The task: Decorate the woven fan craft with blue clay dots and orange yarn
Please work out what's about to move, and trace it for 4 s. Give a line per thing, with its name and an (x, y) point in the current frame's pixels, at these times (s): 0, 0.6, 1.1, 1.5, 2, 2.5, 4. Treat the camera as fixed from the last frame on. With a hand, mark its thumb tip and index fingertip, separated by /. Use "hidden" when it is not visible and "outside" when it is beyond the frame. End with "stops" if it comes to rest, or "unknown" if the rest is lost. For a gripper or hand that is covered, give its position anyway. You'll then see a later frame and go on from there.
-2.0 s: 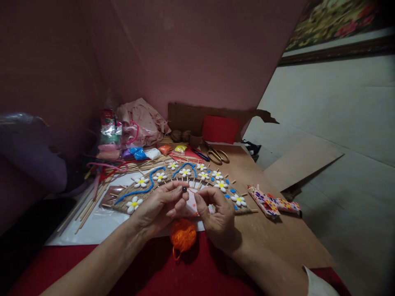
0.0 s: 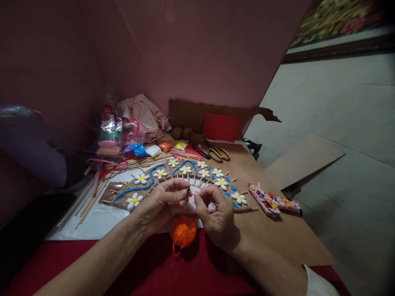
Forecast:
left hand: (190, 193)/(188, 186) (191, 195)/(189, 189) (190, 196)/(188, 190) (192, 195)/(188, 194) (192, 188)/(190, 196) (191, 191)/(187, 199) (191, 192)/(190, 196)
right hand: (197, 199)/(198, 202) (193, 200)/(194, 199) (194, 198)/(191, 195) (191, 202)/(186, 190) (194, 195)/(191, 190) (194, 197)/(194, 192) (193, 198)/(191, 192)

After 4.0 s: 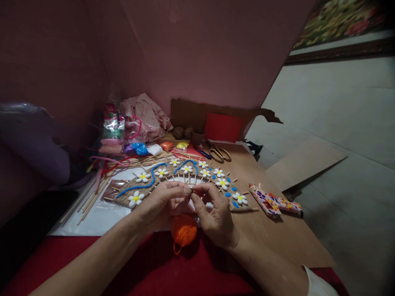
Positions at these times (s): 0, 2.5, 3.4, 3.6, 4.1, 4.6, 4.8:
short orange yarn strand: hidden hidden (180, 183) (185, 184) (193, 185) (196, 189) (196, 188)
left hand: (192, 191)/(191, 194) (213, 183)/(212, 193) (172, 171)/(171, 173) (177, 176)/(177, 174) (189, 190)/(189, 186) (200, 204)/(199, 207) (202, 199)/(196, 201)

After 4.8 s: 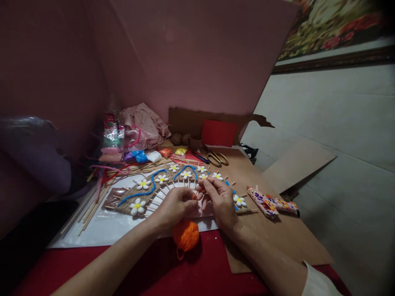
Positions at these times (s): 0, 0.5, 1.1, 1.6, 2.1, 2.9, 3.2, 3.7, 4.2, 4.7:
short orange yarn strand: (197, 192) (196, 189) (188, 191) (188, 193) (189, 192) (191, 193) (196, 198) (189, 192) (190, 191) (186, 196)
left hand: (203, 202)/(197, 205) (189, 189)/(191, 189) (187, 188)/(189, 191) (187, 187)/(180, 197) (190, 194)/(186, 196) (187, 194)/(184, 194) (188, 192)/(185, 196) (190, 191)/(185, 197) (189, 193)/(183, 199) (189, 189)/(183, 195)
right hand: (204, 181)/(200, 184) (207, 177)/(203, 180) (192, 193)/(189, 185) (192, 194)/(190, 198) (194, 192)/(193, 195) (206, 176)/(197, 182) (215, 171)/(206, 175) (192, 192)/(192, 198) (195, 188)/(195, 193) (191, 200)/(187, 203)

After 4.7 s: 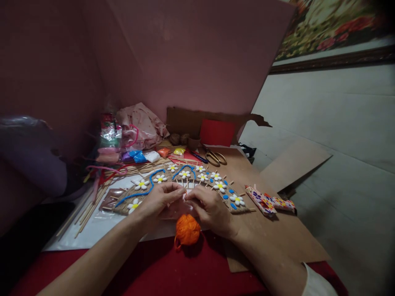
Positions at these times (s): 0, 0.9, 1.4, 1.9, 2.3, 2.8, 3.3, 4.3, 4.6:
left hand: (187, 189)/(182, 195) (187, 190)/(186, 198) (190, 197)/(186, 205) (187, 193)/(184, 199) (187, 193)/(185, 201) (191, 194)/(183, 203) (190, 191)/(182, 202) (190, 198)/(186, 198) (189, 197)/(190, 194)
right hand: (189, 201)/(185, 203) (190, 202)/(184, 203) (199, 193)/(189, 189) (202, 186)/(197, 182) (192, 197)/(188, 199) (189, 198)/(191, 204) stops

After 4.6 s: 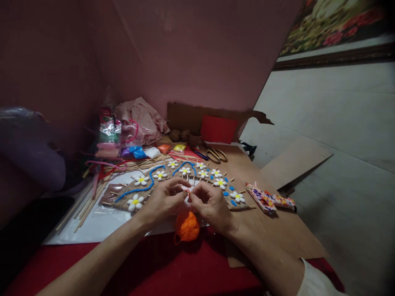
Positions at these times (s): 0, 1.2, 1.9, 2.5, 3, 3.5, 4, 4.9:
left hand: (190, 194)/(190, 190) (194, 191)/(187, 195) (192, 189)/(185, 195) (190, 193)/(185, 194) (191, 191)/(186, 195) (189, 190)/(185, 192) (190, 186)/(184, 198) (188, 192)/(188, 191)
right hand: (190, 196)/(192, 200) (191, 195)/(192, 201) (195, 186)/(198, 192) (191, 192)/(193, 198) (190, 194)/(193, 197) (192, 187)/(194, 188) (192, 190)/(189, 193) (200, 183)/(198, 187)

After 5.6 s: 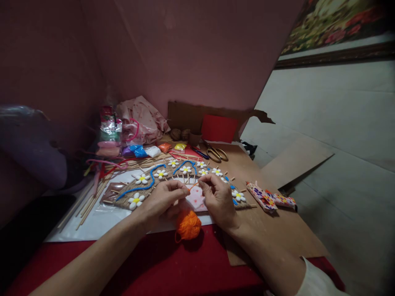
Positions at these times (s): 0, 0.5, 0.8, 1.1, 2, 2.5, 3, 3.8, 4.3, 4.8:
left hand: (192, 190)/(187, 195) (195, 191)/(190, 197) (193, 191)/(188, 197) (193, 189)/(187, 198) (191, 187)/(188, 195) (190, 194)/(187, 197) (188, 193)/(188, 197) (190, 191)/(185, 196) (188, 185)/(183, 188) (195, 194)/(191, 198)
right hand: (201, 181)/(199, 184) (202, 181)/(199, 184) (202, 180)/(200, 183) (202, 180)/(200, 183) (197, 183)/(191, 179) (194, 186)/(195, 193) (197, 183)/(197, 190) (205, 177)/(204, 183) (191, 195)/(187, 199) (193, 190)/(189, 193)

